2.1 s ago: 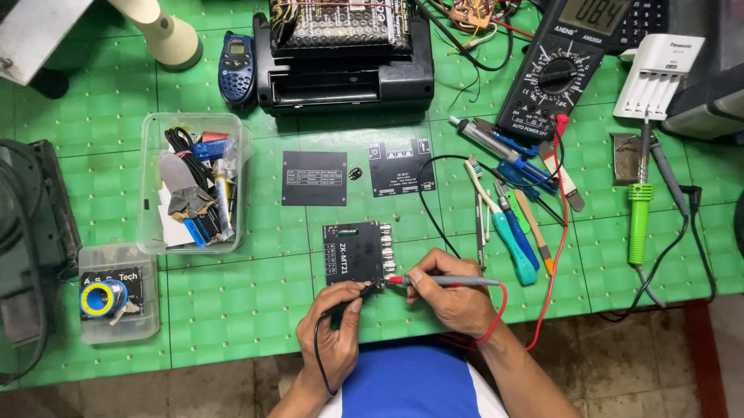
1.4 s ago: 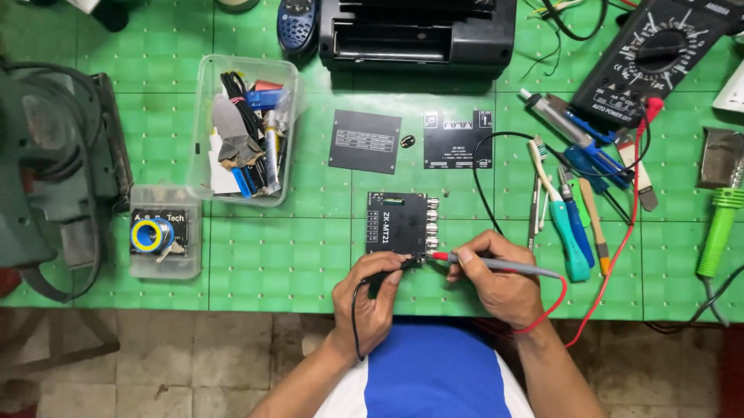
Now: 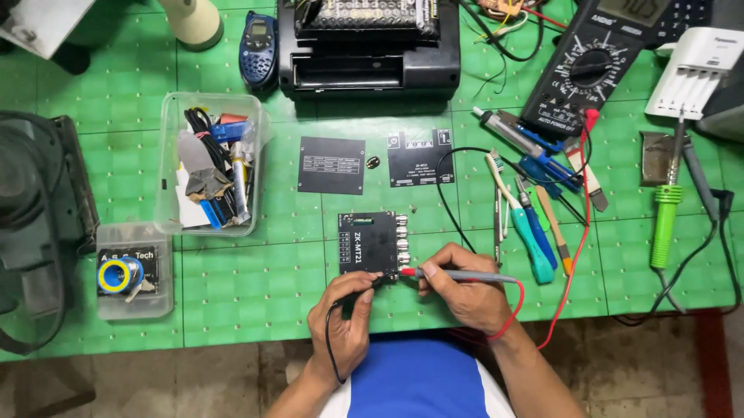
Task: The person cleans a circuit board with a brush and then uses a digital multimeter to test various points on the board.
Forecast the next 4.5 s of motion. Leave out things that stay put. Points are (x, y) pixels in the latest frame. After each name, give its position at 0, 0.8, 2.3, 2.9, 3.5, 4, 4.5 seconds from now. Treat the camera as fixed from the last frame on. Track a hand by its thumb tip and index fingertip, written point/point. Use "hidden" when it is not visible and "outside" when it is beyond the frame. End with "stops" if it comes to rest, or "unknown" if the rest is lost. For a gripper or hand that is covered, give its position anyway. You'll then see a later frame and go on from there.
red and grey multimeter probe: (458, 275) (459, 274) (435, 287) stops
right hand: (425, 266)/(424, 275) (425, 267)/(424, 274) (405, 271)/(410, 264) stops

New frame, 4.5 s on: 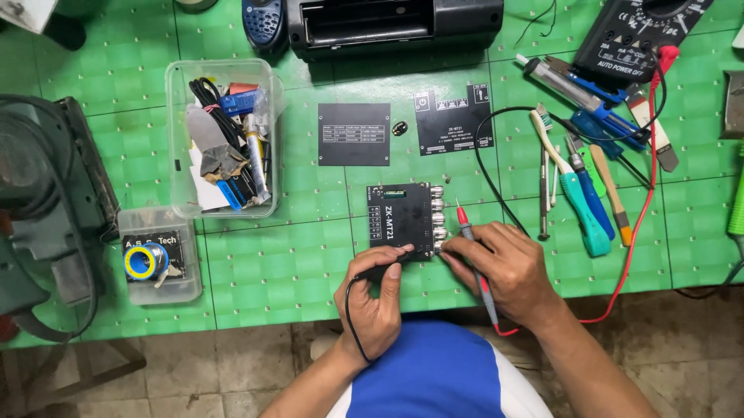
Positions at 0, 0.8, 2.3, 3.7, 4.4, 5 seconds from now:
red and grey multimeter probe: (478, 265) (481, 264) (517, 269) (508, 265) stops
left hand: (392, 265)/(394, 258) (396, 262)/(396, 255) (394, 262)/(396, 254) (405, 260)/(405, 257) stops
right hand: (445, 246)/(448, 244) (445, 250)/(450, 241) (482, 262)/(482, 249) (471, 254)/(470, 251) stops

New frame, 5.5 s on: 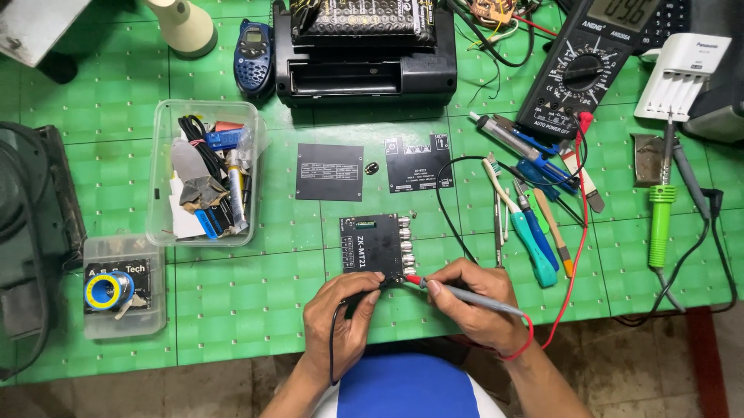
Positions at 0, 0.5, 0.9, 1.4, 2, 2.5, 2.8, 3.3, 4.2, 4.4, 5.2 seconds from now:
red and grey multimeter probe: (464, 295) (464, 295) (464, 292) (470, 284) (465, 280) (466, 279) (466, 279) (467, 278) (470, 280) (471, 276) (466, 268)
black multimeter probe: (358, 297) (358, 297) (358, 297) (357, 295) (357, 296) (356, 297) (356, 297) (357, 297) (355, 296) (351, 293) (354, 280)
left hand: (375, 291)/(377, 286) (376, 291)/(378, 286) (375, 291)/(377, 286) (373, 289)/(375, 286) (373, 290)/(375, 286) (375, 290)/(377, 285) (375, 290)/(377, 285) (375, 290)/(377, 285) (373, 289)/(373, 284) (368, 288)/(370, 282) (375, 271)/(377, 269)
right hand: (431, 284)/(430, 287) (429, 285)/(429, 286) (431, 284)/(429, 285) (438, 277)/(435, 277) (431, 273)/(431, 276) (431, 271)/(431, 278) (431, 272)/(430, 277) (431, 272)/(431, 277) (435, 273)/(434, 276) (439, 267)/(439, 267) (434, 257)/(431, 251)

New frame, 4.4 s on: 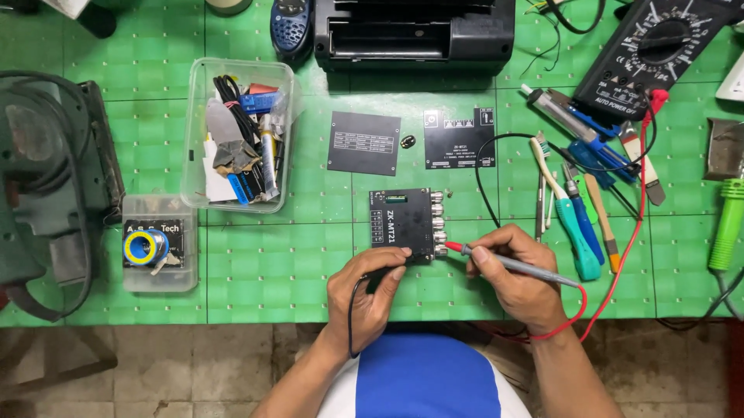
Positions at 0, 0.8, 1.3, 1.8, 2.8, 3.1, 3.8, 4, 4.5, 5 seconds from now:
red and grey multimeter probe: (509, 264) (505, 254) stops
left hand: (400, 266)/(402, 261) (409, 250)/(411, 248) stops
right hand: (475, 251)/(474, 251) (470, 240)/(467, 234) (466, 233)/(461, 234) (465, 234)/(461, 240) (462, 239)/(462, 248) stops

